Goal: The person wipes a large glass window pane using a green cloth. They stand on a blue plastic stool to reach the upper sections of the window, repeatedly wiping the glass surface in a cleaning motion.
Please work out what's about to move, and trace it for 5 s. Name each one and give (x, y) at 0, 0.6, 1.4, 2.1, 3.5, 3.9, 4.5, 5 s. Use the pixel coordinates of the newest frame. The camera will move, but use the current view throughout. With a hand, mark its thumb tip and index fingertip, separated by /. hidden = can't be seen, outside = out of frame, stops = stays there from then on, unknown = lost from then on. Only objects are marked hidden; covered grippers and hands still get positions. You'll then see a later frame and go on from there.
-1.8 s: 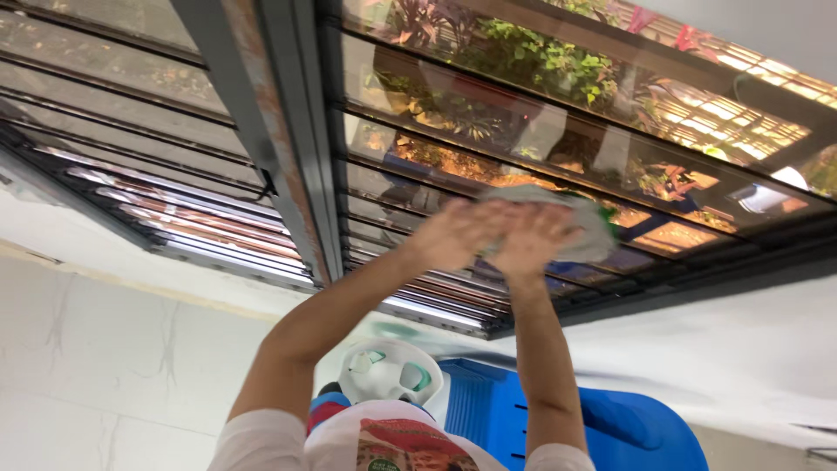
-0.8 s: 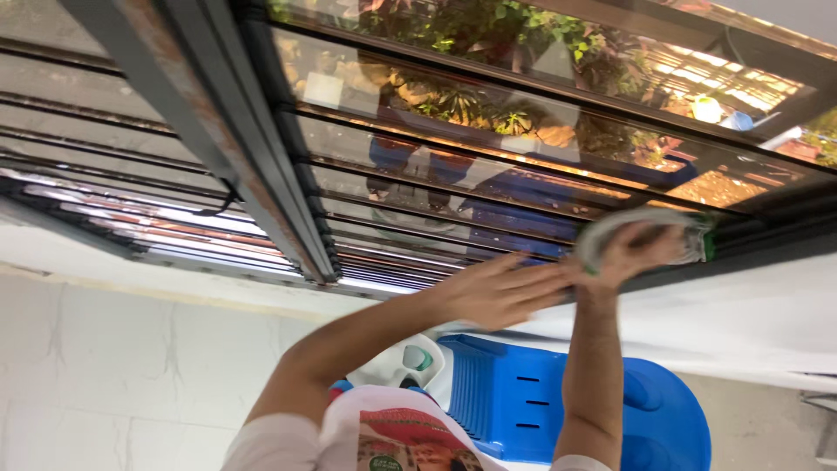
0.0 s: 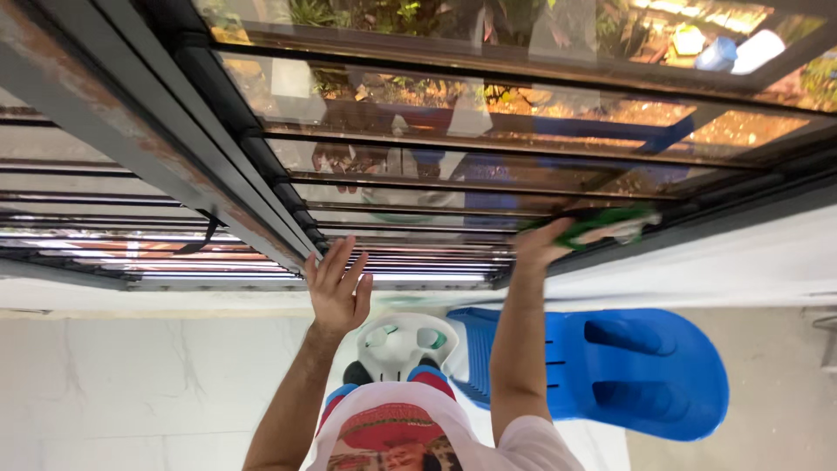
green and grey cloth: (599, 226) (511, 232) (480, 239) (604, 247) (488, 247) (332, 219) (494, 216) (400, 223)
left hand: (366, 274)/(364, 255) (374, 270)/(377, 253) (396, 267)/(397, 252) (384, 282)/(385, 265) (332, 301)/(330, 287) (342, 304)/(338, 290) (340, 304)/(336, 291) (338, 285)/(333, 273)
right hand: (568, 210)/(611, 215) (461, 214)/(479, 202) (482, 240)/(475, 243) (589, 221)/(597, 225) (471, 260)/(449, 249) (347, 221)/(317, 217) (477, 228)/(460, 215) (408, 238)/(378, 231)

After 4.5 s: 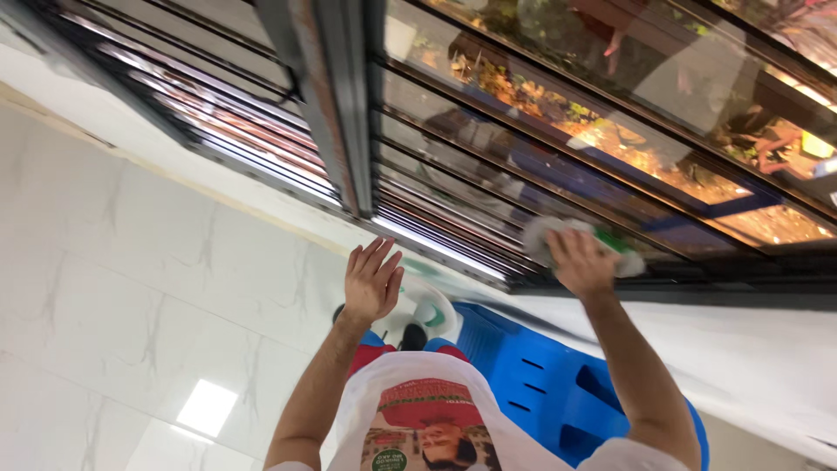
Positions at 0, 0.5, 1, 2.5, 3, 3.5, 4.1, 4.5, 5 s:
green and grey cloth: (582, 245) (476, 210) (516, 234) (558, 262) (421, 191) (448, 160) (686, 231) (560, 235) (515, 108)
left hand: (398, 267)/(399, 252) (402, 247)/(403, 233) (399, 264)/(399, 252) (409, 268)/(409, 255) (403, 270)/(403, 258) (418, 258)/(417, 240) (465, 245)/(470, 222) (463, 280)/(470, 258) (430, 158)/(451, 119)
right hand: (556, 249)/(547, 228) (476, 229)/(451, 209) (508, 240)/(485, 226) (542, 268)/(523, 248) (415, 206)/(397, 187) (422, 171)/(407, 144) (594, 208)/(667, 183) (517, 225)/(553, 208) (474, 146)/(467, 114)

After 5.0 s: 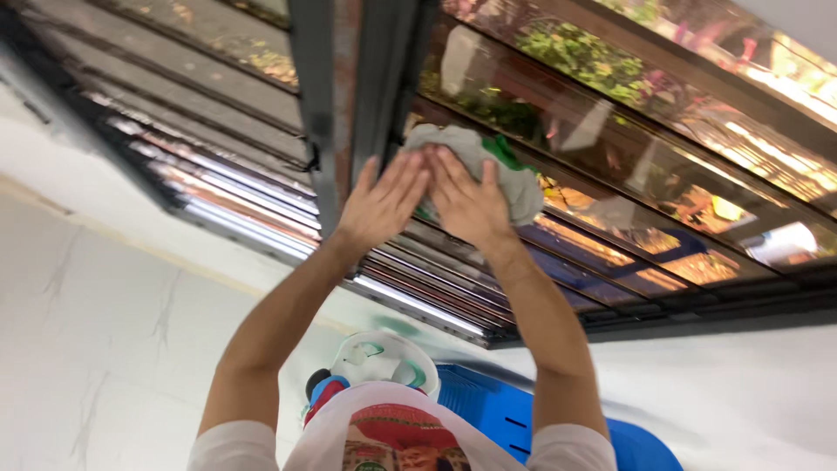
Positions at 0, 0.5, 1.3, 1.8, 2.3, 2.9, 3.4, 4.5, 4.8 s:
green and grey cloth: (473, 167) (574, 219) (489, 127) (827, 271) (564, 137) (665, 276) (470, 219) (479, 252) (436, 228)
left hand: (411, 203)/(426, 175) (525, 221)/(553, 207) (437, 168)/(460, 139) (728, 276)/(798, 264) (490, 185)/(523, 141) (612, 289)/(650, 276) (443, 236)/(452, 226) (447, 262)/(458, 252) (415, 253)/(422, 236)
right hand: (444, 194)/(439, 171) (524, 229)/(539, 206) (469, 162)/(458, 120) (693, 287)/(781, 256) (530, 171)/(527, 138) (589, 276)/(631, 268) (481, 247)/(464, 237) (464, 268)/(459, 263) (437, 250)/(433, 242)

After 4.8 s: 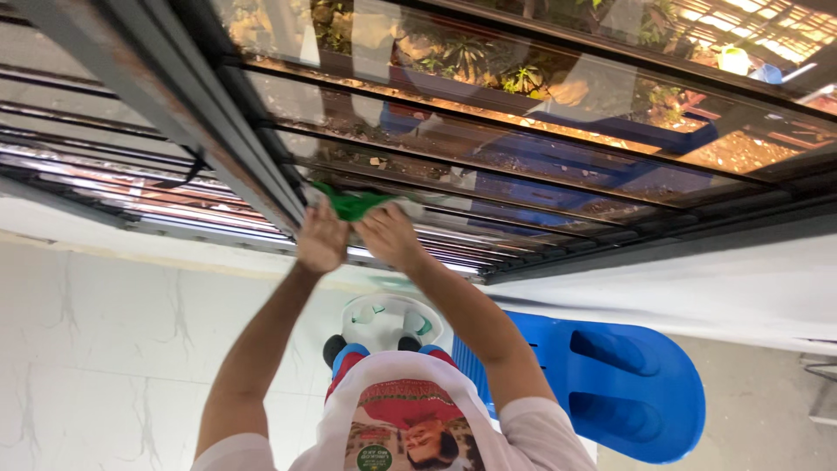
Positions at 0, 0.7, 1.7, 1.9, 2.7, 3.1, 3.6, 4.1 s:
green and grey cloth: (360, 205) (427, 230) (457, 239) (385, 221) (535, 240) (363, 190) (516, 210) (333, 144)
left hand: (347, 237)/(349, 217) (400, 252)/(413, 230) (422, 264)/(437, 238) (359, 257)/(368, 225) (497, 252)/(514, 238) (337, 233)/(341, 207) (476, 233)/(500, 223) (317, 201)/(310, 162)
right hand: (365, 229)/(359, 222) (427, 244)/(415, 228) (444, 248)/(437, 232) (388, 235)/(368, 219) (493, 246)/(527, 224) (357, 212)/(337, 188) (478, 220)/(488, 190) (344, 151)/(312, 121)

